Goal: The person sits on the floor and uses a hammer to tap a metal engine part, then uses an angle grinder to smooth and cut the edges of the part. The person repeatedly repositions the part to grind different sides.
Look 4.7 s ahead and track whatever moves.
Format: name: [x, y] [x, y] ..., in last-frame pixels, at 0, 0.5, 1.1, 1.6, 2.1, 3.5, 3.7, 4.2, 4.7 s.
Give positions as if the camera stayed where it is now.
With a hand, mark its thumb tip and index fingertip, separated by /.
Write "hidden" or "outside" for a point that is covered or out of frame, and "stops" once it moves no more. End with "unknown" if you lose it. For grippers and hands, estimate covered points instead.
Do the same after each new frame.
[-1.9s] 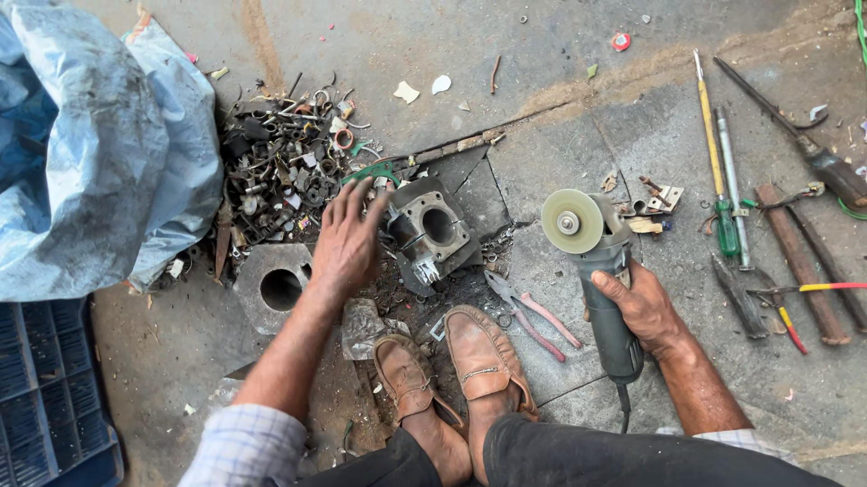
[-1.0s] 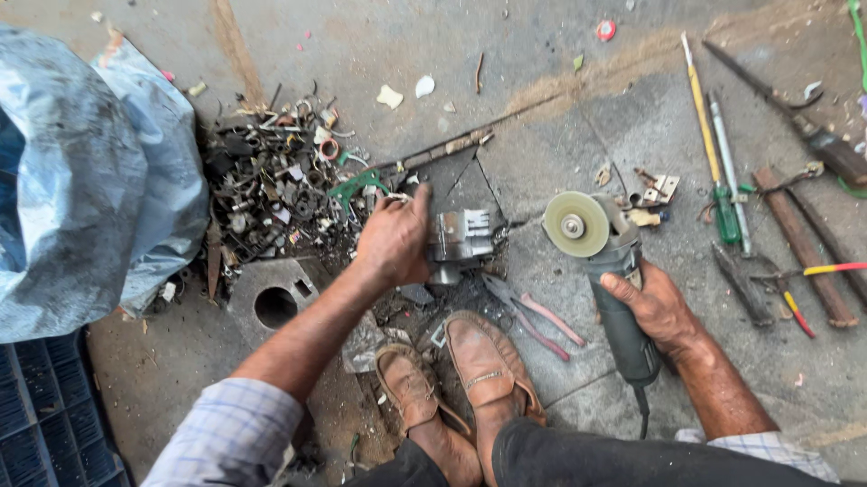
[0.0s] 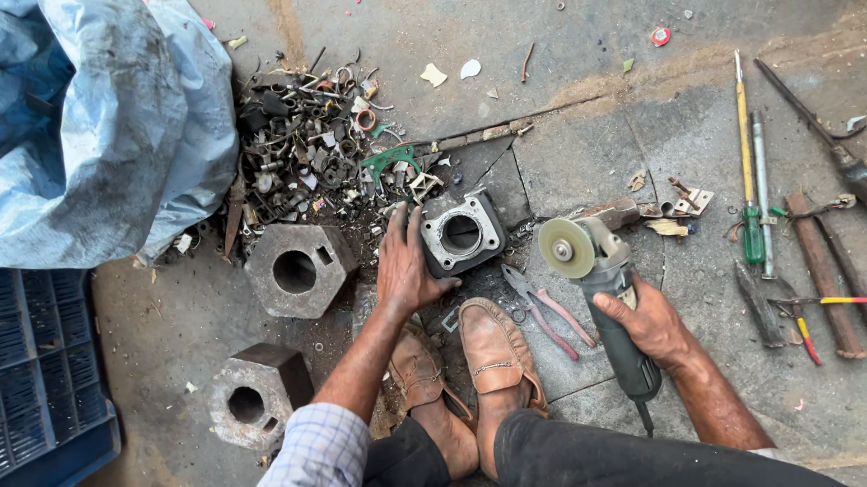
metal engine cylinder block: [461, 237] [454, 237] [449, 219] [460, 226] [464, 231] [462, 228] stops
angle grinder: [611, 300] [591, 304] [589, 304] [584, 298] [571, 289] [566, 278] [565, 279] [599, 292] [582, 281]
left hand: [456, 286]/[416, 208] [450, 286]/[421, 214] [444, 260]/[415, 201] [459, 276]/[425, 206] [464, 283]/[434, 216] stops
right hand: [599, 298]/[608, 280] [571, 301]/[589, 286] [568, 296]/[584, 282] [560, 293]/[583, 278] [543, 290]/[597, 249] [535, 284]/[588, 245] [538, 286]/[584, 251] [572, 302]/[615, 262] [556, 290]/[595, 257]

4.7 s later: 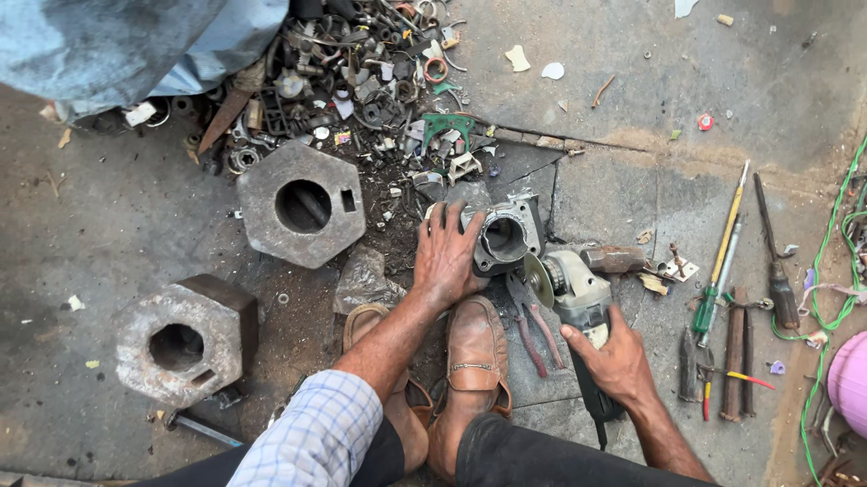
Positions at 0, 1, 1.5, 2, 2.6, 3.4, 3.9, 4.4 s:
angle grinder: [584, 325] [583, 303] [585, 302] [585, 303] [590, 303] stops
left hand: [479, 289]/[480, 212] [483, 282]/[483, 207] [484, 281]/[484, 208] [480, 276]/[484, 205] stops
right hand: [566, 327]/[594, 306] [561, 308]/[589, 291] [561, 308]/[591, 289] [562, 306]/[591, 290] [567, 306]/[599, 289] [570, 305]/[604, 286] [569, 306]/[602, 286] [569, 306]/[612, 284]

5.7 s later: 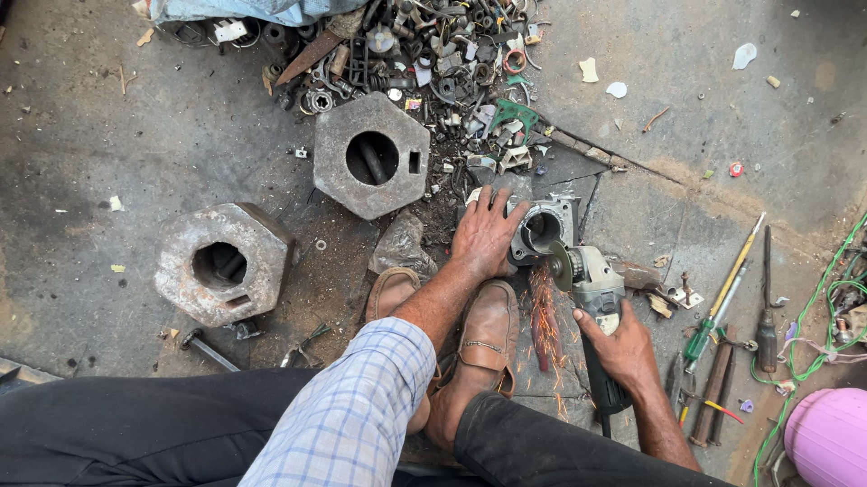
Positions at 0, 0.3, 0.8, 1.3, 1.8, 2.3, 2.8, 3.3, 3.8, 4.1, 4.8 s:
right hand: [578, 314]/[617, 303] [577, 312]/[620, 301] [579, 311]/[624, 300] [580, 310]/[626, 300] [580, 307]/[627, 296] [580, 305]/[617, 298] [581, 304]/[628, 293] stops

